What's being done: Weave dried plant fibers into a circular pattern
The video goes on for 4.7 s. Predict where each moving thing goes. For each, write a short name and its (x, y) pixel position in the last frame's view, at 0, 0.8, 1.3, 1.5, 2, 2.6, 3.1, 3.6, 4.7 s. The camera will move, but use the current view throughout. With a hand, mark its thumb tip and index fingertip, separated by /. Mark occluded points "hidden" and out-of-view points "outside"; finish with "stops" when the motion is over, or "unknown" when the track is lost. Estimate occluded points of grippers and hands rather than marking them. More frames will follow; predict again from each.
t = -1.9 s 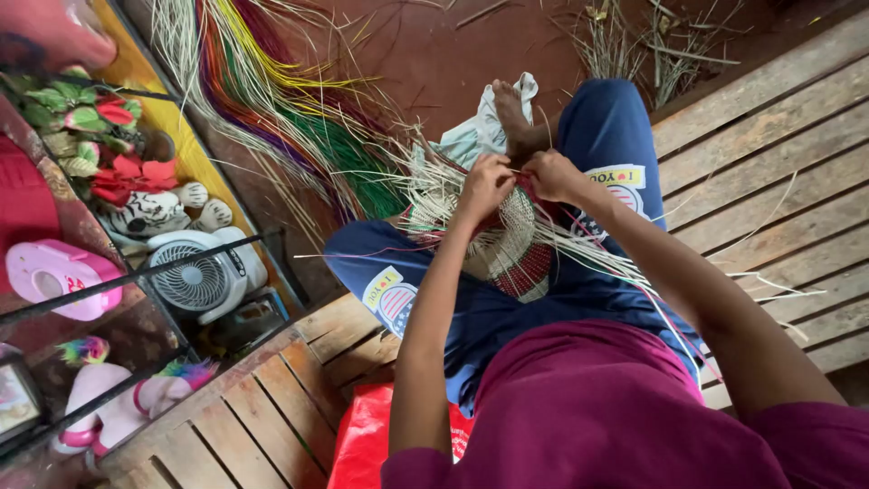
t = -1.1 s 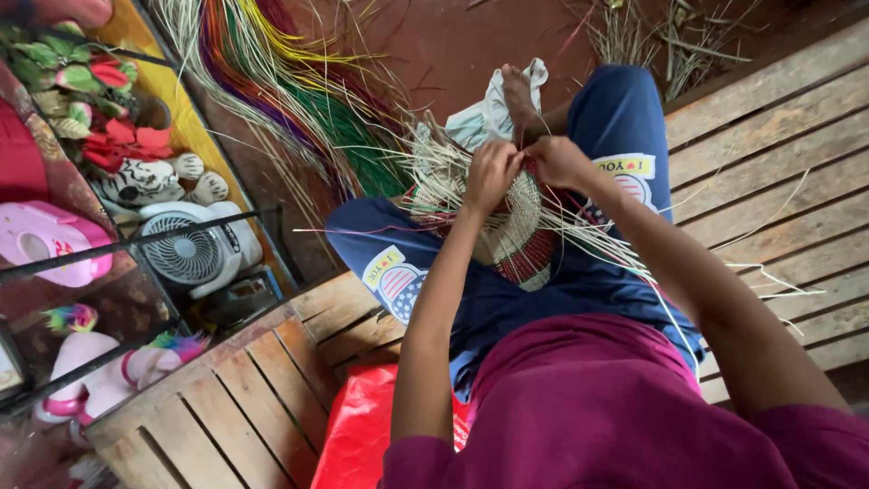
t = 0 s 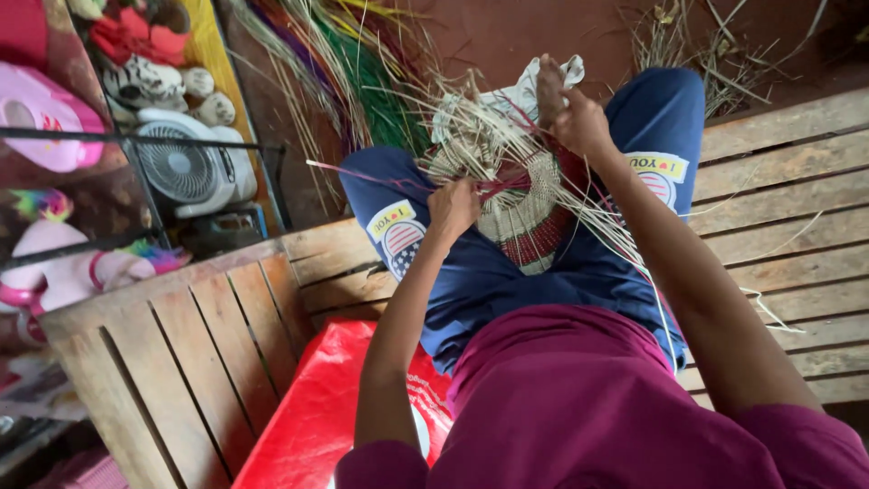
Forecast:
cream and red woven fiber piece: (513, 197) (507, 195) (505, 196) (495, 197) (514, 195) (504, 194) (503, 194) (499, 189) (490, 205)
left hand: (471, 193)/(470, 196) (483, 163)/(488, 159) (499, 175)/(496, 173) (470, 239)/(465, 236) (511, 177)/(508, 185) (493, 187)/(493, 194) (492, 197)/(489, 201) (485, 207)/(481, 210) (353, 244)/(361, 238)
right hand: (555, 126)/(549, 101) (520, 174)/(525, 150) (521, 165)/(511, 158) (528, 119)/(513, 124) (564, 145)/(558, 141) (521, 154)/(525, 154) (505, 152)/(523, 152) (471, 157)/(482, 143) (501, 215)/(486, 200)

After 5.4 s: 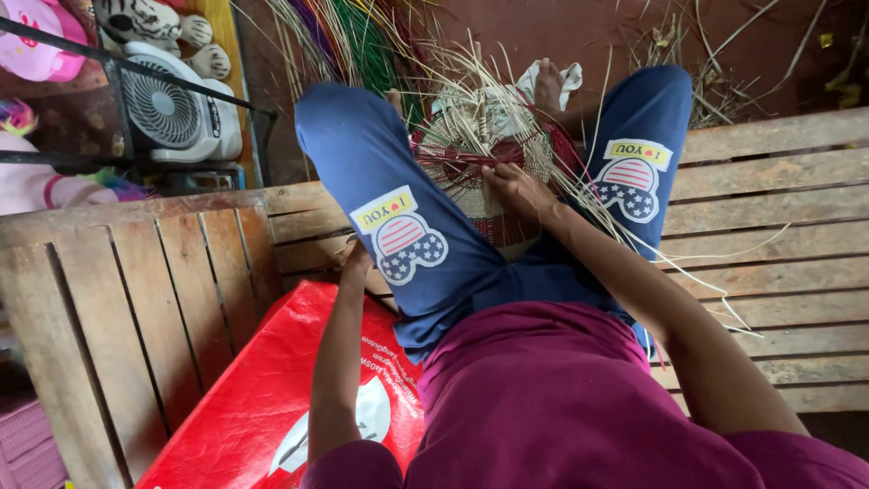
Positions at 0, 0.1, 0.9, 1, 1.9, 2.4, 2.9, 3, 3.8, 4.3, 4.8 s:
cream and red woven fiber piece: (492, 174) (492, 174) (505, 177) (504, 174) (512, 157) (505, 160) (502, 165) (507, 156) (504, 169) stops
left hand: (393, 221)/(388, 207) (398, 228)/(392, 212) (377, 231)/(373, 236) (389, 167)/(393, 165) (494, 19)/(504, 29) outside/(463, 1) (514, 143)/(514, 151) (527, 148)/(521, 156) (521, 147)/(521, 145) (527, 152)/(523, 144) (524, 144)/(520, 156)
right hand: (496, 191)/(483, 177) (496, 192)/(482, 176) (618, 179)/(616, 168) (658, 205)/(665, 221) (543, 138)/(565, 129) (559, 128)/(568, 133) (579, 125)/(559, 101) (650, 62)/outside (510, 109)/(531, 116) (529, 134)/(538, 132) (527, 135)/(541, 129)

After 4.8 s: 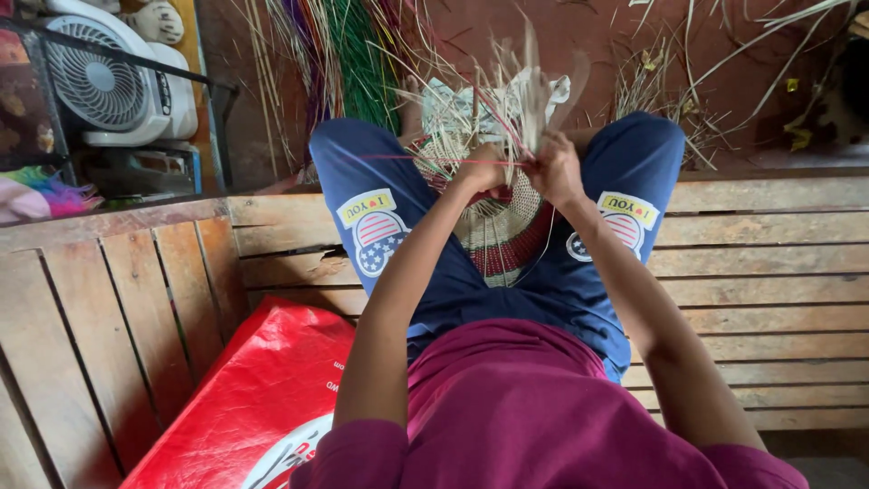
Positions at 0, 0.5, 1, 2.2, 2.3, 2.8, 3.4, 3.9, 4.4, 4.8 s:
left hand: (514, 171)/(509, 183) (508, 170)/(509, 181) (515, 168)/(515, 180) (511, 169)/(503, 171) (515, 170)/(506, 174) (516, 164)/(510, 162) (517, 162)/(510, 172) (516, 168)/(516, 170) stops
right hand: (519, 165)/(534, 162) (529, 163)/(542, 163) (536, 162)/(548, 169) (529, 178)/(539, 175) (534, 176)/(538, 167) (537, 173)/(547, 171) (535, 173)/(544, 170) (537, 163)/(539, 155) (540, 162)/(539, 153) (538, 149)/(539, 149)

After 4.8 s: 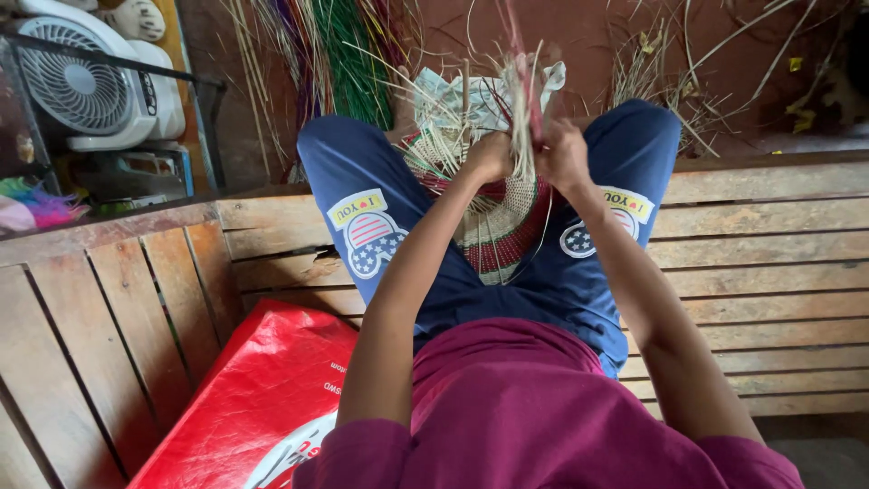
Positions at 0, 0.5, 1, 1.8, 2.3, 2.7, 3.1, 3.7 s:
right hand: (529, 146)/(530, 146) (529, 167)/(539, 173) (528, 156)/(531, 146) (528, 156)/(529, 160) (538, 155)/(545, 152) (531, 154)/(532, 155) (528, 140)/(529, 141) (541, 152)/(538, 146)

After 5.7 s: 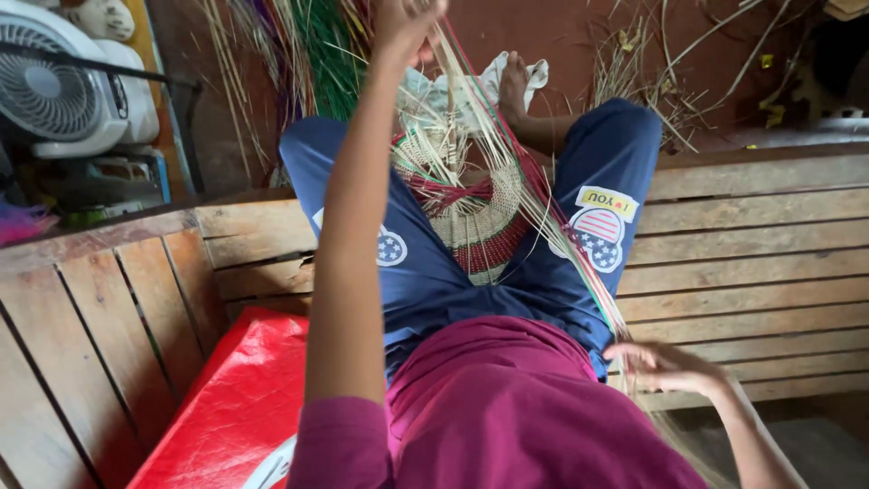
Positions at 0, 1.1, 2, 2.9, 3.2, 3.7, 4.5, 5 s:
left hand: (441, 9)/(415, 5) (506, 154)/(504, 155) (506, 147)/(506, 150) (473, 130)/(477, 141) (510, 156)/(509, 159) (511, 155)/(508, 161) (510, 158)/(507, 163) (517, 147)/(512, 155)
right hand: (639, 377)/(604, 360) (528, 157)/(516, 149) (523, 158)/(516, 140) (522, 163)/(516, 134) (521, 161)/(513, 131) (517, 159)/(515, 129) (519, 159)/(517, 125) (535, 170)/(531, 157)

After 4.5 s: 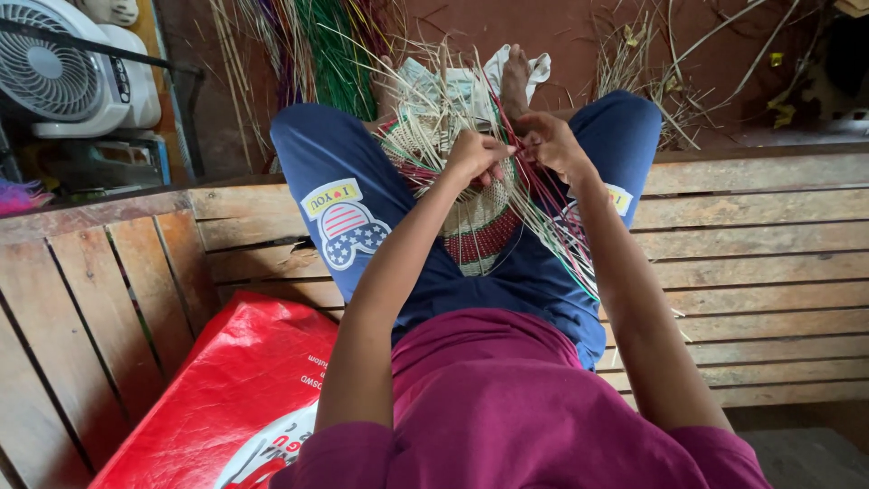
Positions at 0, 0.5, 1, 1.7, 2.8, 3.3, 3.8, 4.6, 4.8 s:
left hand: (510, 151)/(507, 157) (518, 141)/(513, 150) (508, 123)/(506, 131) (488, 111)/(491, 116) (512, 141)/(512, 148) (509, 147)/(509, 154) (482, 105)/(486, 118) (501, 145)/(516, 138) (503, 142)/(513, 138)
right hand: (520, 154)/(520, 119) (535, 165)/(531, 151) (518, 191)/(516, 184) (527, 158)/(525, 152) (522, 150)/(520, 150) (524, 151)/(523, 150) (523, 149)/(522, 150) (532, 152)/(526, 138) (528, 149)/(521, 144)

